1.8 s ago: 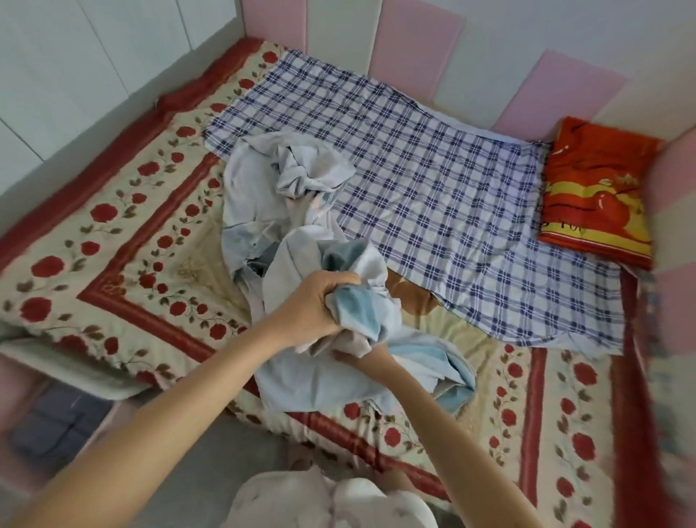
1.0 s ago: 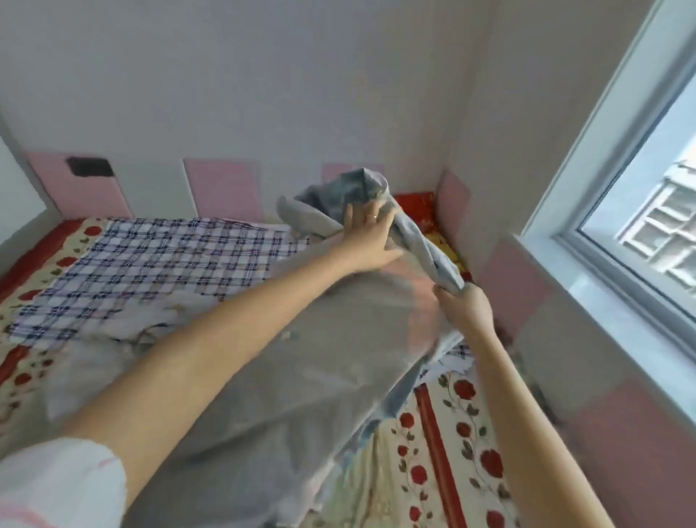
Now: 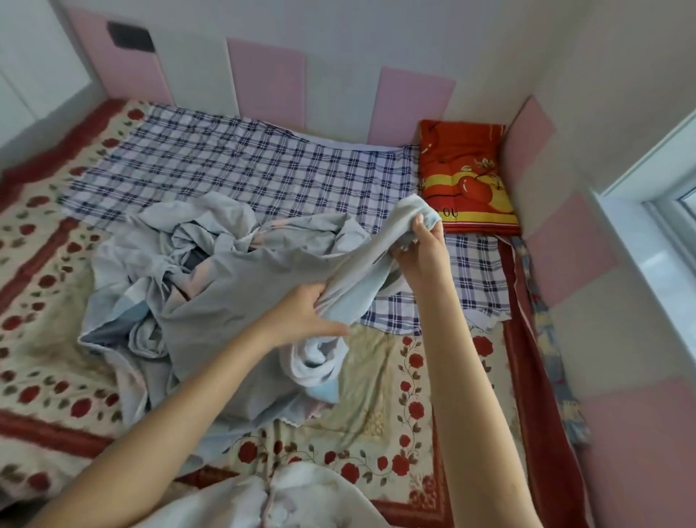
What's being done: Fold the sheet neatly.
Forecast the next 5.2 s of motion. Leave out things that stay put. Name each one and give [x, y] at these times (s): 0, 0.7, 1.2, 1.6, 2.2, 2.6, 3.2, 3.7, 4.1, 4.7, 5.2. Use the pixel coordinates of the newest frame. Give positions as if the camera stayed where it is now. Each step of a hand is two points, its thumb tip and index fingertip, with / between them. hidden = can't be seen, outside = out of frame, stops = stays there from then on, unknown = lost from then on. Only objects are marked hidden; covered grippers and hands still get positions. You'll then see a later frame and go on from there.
light grey-blue striped sheet: [234, 305] [231, 308] [246, 324] [198, 314] [155, 284] [161, 290] [105, 289] [61, 307] [11, 316] [60, 326] [53, 337]
left hand: [352, 327]/[345, 306] [242, 247]/[255, 250] [235, 263]/[234, 244] [157, 339]/[161, 343] [74, 357]/[87, 352] [98, 329]/[97, 322] outside outside outside outside outside
right hand: [413, 217]/[415, 207] [280, 295]/[285, 272] [308, 409]/[312, 417] [277, 349]/[268, 360] [128, 390]/[134, 389] [127, 423]/[117, 420] [55, 387]/[73, 392] [37, 391]/[27, 402] outside outside outside

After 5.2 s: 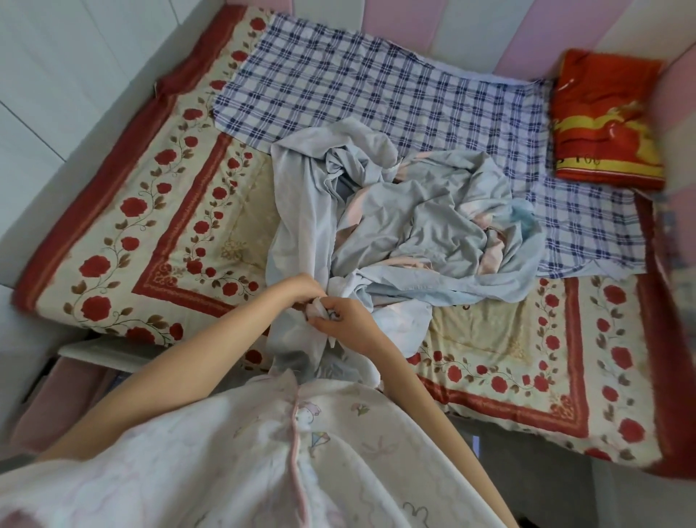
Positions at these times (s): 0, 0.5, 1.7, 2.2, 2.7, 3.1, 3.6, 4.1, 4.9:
light grey-blue striped sheet: [386, 234] [390, 232] [403, 234] [401, 238] [395, 242] [394, 249] [400, 241] [391, 240] [397, 243]
left hand: [321, 302]/[316, 304] [310, 233]/[321, 235] [323, 228]/[337, 238] [317, 242]/[300, 258] [281, 212]/[305, 207] [298, 214]/[286, 227] [352, 218]/[338, 211] [337, 123]/[351, 134] [339, 242]/[341, 233]
right hand: [310, 318]/[325, 323] [379, 280]/[395, 275] [444, 261]/[447, 265] [428, 273]/[409, 236] [391, 226]/[392, 244] [351, 260]/[344, 256] [319, 242]/[314, 232] [344, 144]/[333, 139] [390, 125]/[380, 122]

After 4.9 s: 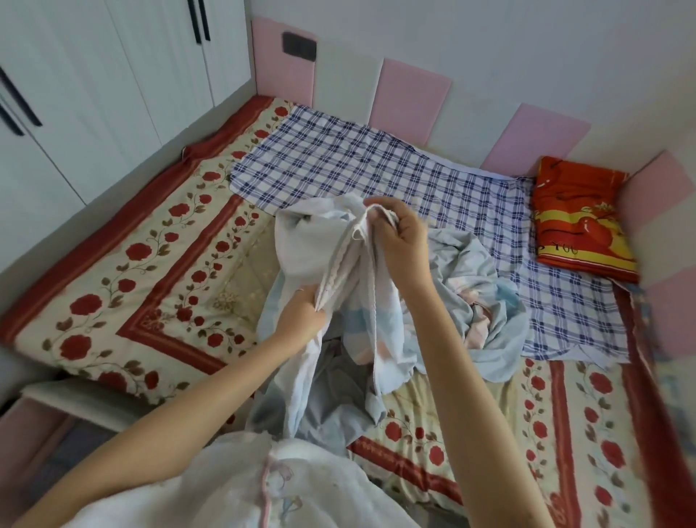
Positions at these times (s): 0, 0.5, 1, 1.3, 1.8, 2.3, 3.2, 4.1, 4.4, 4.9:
light grey-blue striped sheet: [375, 310] [316, 284] [152, 286] [179, 303] [221, 297] [203, 280] [150, 278] [209, 291] [239, 300] [242, 301]
left hand: [324, 303]/[327, 295] [233, 322]/[246, 310] outside [77, 366]/[62, 355] [149, 294]/[152, 279] [99, 265]/[102, 261] outside [194, 326]/[194, 317] [229, 374]/[230, 369] [131, 343]/[139, 348]
right hand: [374, 211]/[366, 207] [293, 239]/[299, 244] [9, 238]/[3, 235] [111, 307]/[103, 306] [230, 290]/[234, 287] [227, 219]/[226, 217] [102, 285]/[105, 261] [244, 291]/[236, 289] [291, 350]/[299, 345] [251, 340]/[249, 338]

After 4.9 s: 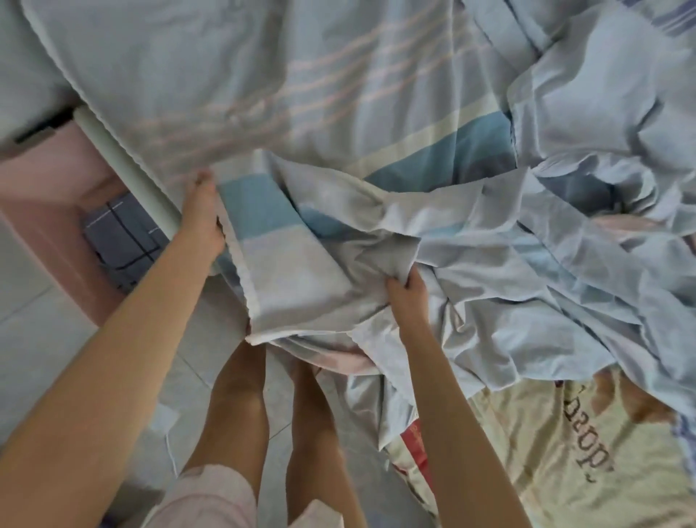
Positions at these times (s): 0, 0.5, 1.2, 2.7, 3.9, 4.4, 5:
light grey-blue striped sheet: [419, 207] [431, 164] [271, 92] [287, 52] [267, 61] [398, 202] [399, 264]
left hand: [214, 169]/[225, 178] [300, 224]/[320, 212] outside [15, 34]/[34, 39] [153, 135]/[127, 119] [260, 258]/[263, 255] [288, 312]/[291, 314]
right hand: [392, 281]/[390, 274] [379, 233]/[400, 149] [277, 112]/[270, 103] outside [193, 182]/[178, 156] [387, 376]/[391, 357] [395, 454]/[401, 444]

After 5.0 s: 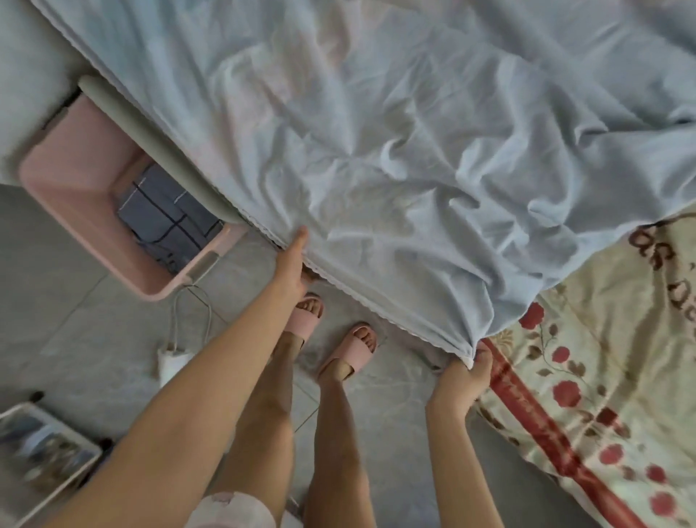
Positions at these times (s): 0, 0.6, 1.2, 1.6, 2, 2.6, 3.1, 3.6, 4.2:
light grey-blue striped sheet: [424, 136] [400, 186] [367, 196] [382, 163] [371, 90] hidden hidden hidden hidden
left hand: [310, 225]/[317, 235] [269, 252]/[265, 262] [243, 277]/[232, 278] [190, 285]/[170, 295] [172, 316]/[168, 315] [64, 317]/[130, 263] unknown
right hand: [457, 356]/[462, 343] [419, 436]/[424, 429] [437, 526]/[439, 519] outside outside unknown

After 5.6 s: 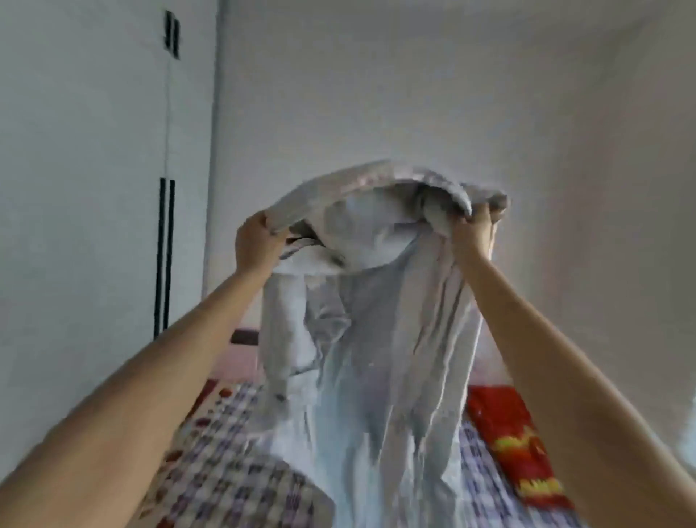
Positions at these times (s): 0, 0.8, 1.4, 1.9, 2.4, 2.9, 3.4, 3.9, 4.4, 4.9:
light grey-blue striped sheet: [375, 321] outside outside outside [424, 320] outside outside outside outside outside
left hand: [282, 231]/[277, 228] outside unknown
right hand: [456, 212]/[465, 202] outside unknown

